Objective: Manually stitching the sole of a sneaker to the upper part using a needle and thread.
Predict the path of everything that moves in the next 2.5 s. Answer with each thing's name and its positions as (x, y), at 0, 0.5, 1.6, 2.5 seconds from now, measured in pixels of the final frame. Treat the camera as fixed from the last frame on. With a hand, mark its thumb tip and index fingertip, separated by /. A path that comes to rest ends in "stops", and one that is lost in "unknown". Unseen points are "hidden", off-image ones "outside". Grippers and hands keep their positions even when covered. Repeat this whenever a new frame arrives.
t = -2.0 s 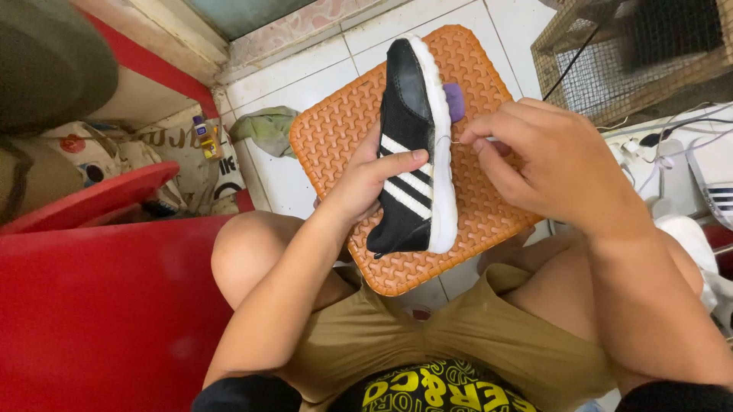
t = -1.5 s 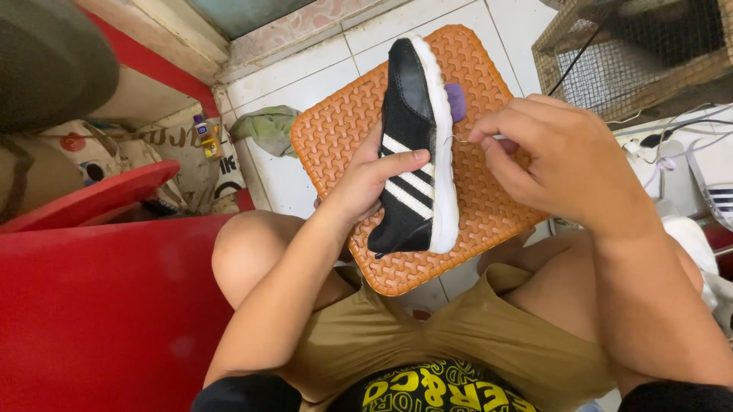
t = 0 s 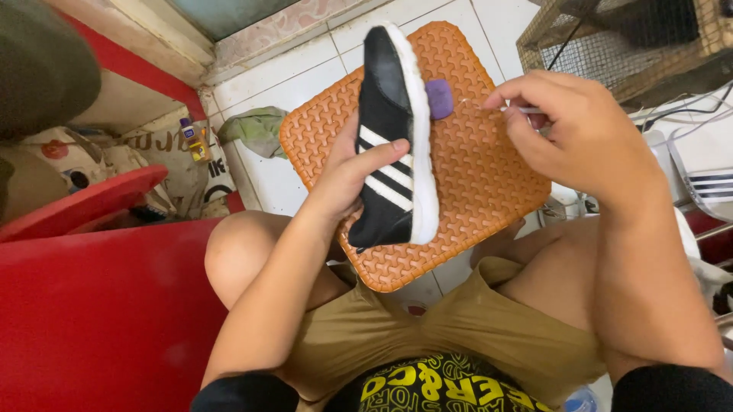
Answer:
black sneaker with white stripes and sole: (395, 137) (380, 135) (456, 179) (469, 177)
thin metal hooked needle tool: (511, 109) (426, 127) stops
left hand: (404, 147)/(396, 112) (388, 102)/(380, 121) (440, 183)/(454, 156) (463, 180)/(460, 165)
right hand: (516, 113)/(492, 111) (548, 114)/(533, 96) (577, 160)/(574, 158) (552, 162)/(552, 156)

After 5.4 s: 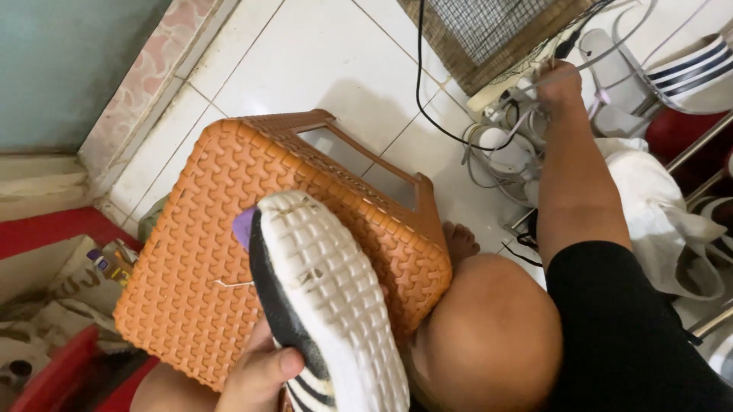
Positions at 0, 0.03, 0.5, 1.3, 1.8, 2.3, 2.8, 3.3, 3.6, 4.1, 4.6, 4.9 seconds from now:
black sneaker with white stripes and sole: (324, 303) (325, 305) (332, 325) (333, 319) (335, 319) (326, 300) (326, 299) (320, 317) (251, 340) outside outside outside
thin metal hooked needle tool: (240, 284) (240, 284) (240, 284) (240, 284) (240, 284) (240, 284) (240, 284) (240, 284) (240, 284) (240, 284) (265, 276) (265, 251)
left hand: (299, 359)/(321, 292) (299, 359)/(321, 292) (312, 360)/(324, 297) (308, 357)/(319, 294) (310, 358)/(323, 295) (307, 350)/(321, 287) (306, 346)/(324, 287) (291, 350)/(315, 278) (235, 382)/(247, 294) outside/(117, 389) outside/(62, 411) outside/(67, 402)
right hand: (536, 78)/(541, 70) (535, 80)/(540, 68) (491, 114)/(509, 116) (481, 112)/(497, 106) (566, 72)/(563, 75) (558, 71)/(561, 62) (564, 57)/(565, 59) (512, 96)/(521, 80) (520, 152)/(519, 142) (301, 334)/(291, 309) (262, 311)/(254, 283) (260, 279)/(271, 272)

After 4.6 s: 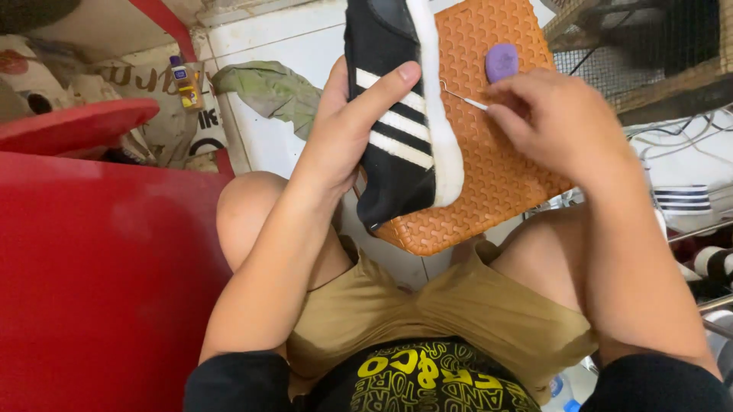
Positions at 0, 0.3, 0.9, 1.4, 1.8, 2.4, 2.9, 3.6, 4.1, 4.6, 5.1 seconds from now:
black sneaker with white stripes and sole: (399, 105) (407, 104) (476, 143) (470, 124) (461, 112) (463, 105) (464, 110) (459, 108) stops
thin metal hooked needle tool: (476, 104) (468, 96) (529, 89) (621, 79) (610, 63) (524, 101) (515, 117) (503, 115) stops
left hand: (409, 68)/(404, 48) (416, 71)/(407, 46) (486, 97)/(479, 75) (481, 92)/(472, 72) (469, 84)/(459, 65) (469, 93)/(463, 78) (475, 112)/(472, 91) (472, 110)/(470, 91) stops
right hand: (498, 109)/(494, 91) (480, 100)/(491, 101) (632, 64)/(656, 105) (617, 65)/(643, 95) (594, 35)/(597, 58) (541, 92)/(529, 90) (546, 106)/(524, 111) (540, 103)/(512, 112) stops

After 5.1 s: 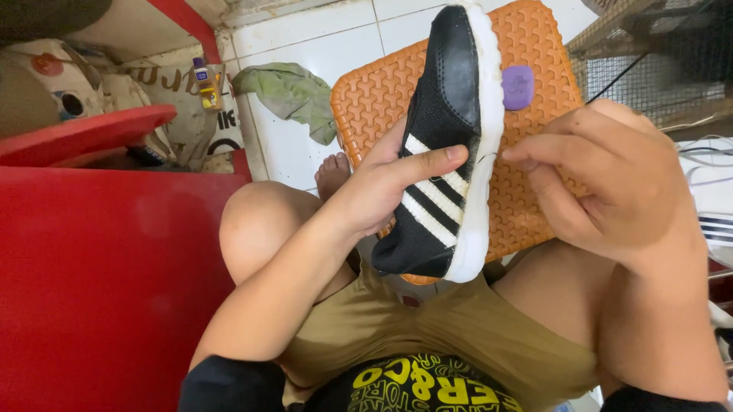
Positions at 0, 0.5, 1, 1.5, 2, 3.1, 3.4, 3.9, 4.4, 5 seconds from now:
left hand: (459, 153)/(464, 124) (458, 154)/(461, 126) (457, 155)/(461, 127) (460, 155)/(464, 130) (458, 155)/(466, 130) (464, 163)/(463, 141) (465, 166)/(467, 134) (463, 165)/(466, 136) (466, 166)/(471, 132) (465, 164)/(470, 131)

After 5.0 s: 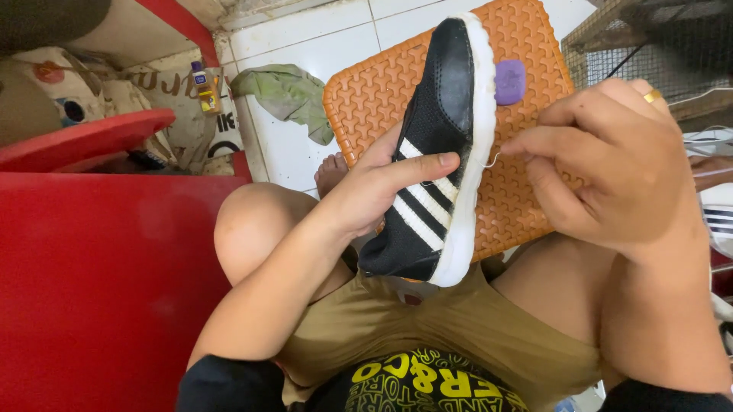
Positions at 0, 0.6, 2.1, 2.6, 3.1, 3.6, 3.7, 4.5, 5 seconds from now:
black sneaker with white stripes and sole: (440, 153) (441, 153) (438, 153) (432, 144) (438, 134) (433, 140) stops
thin metal hooked needle tool: (498, 154) (492, 157) (497, 152) (478, 172) (500, 145) (494, 150) (490, 149) (470, 165) (479, 164)
left hand: (453, 162)/(459, 128) (454, 161)/(460, 129) (451, 161)/(455, 127) (448, 149)/(449, 117) (459, 198)/(449, 116) (453, 176)/(446, 136) (449, 176)/(443, 141) (444, 185)/(441, 139) (445, 184)/(442, 139)
right hand: (538, 139)/(506, 152) (534, 141)/(502, 150) (534, 146)/(509, 159) (515, 162)/(490, 165) (538, 135)/(516, 142) (533, 143)/(512, 148) (531, 144)/(509, 149) (505, 163)/(480, 161) (518, 161)/(490, 160)

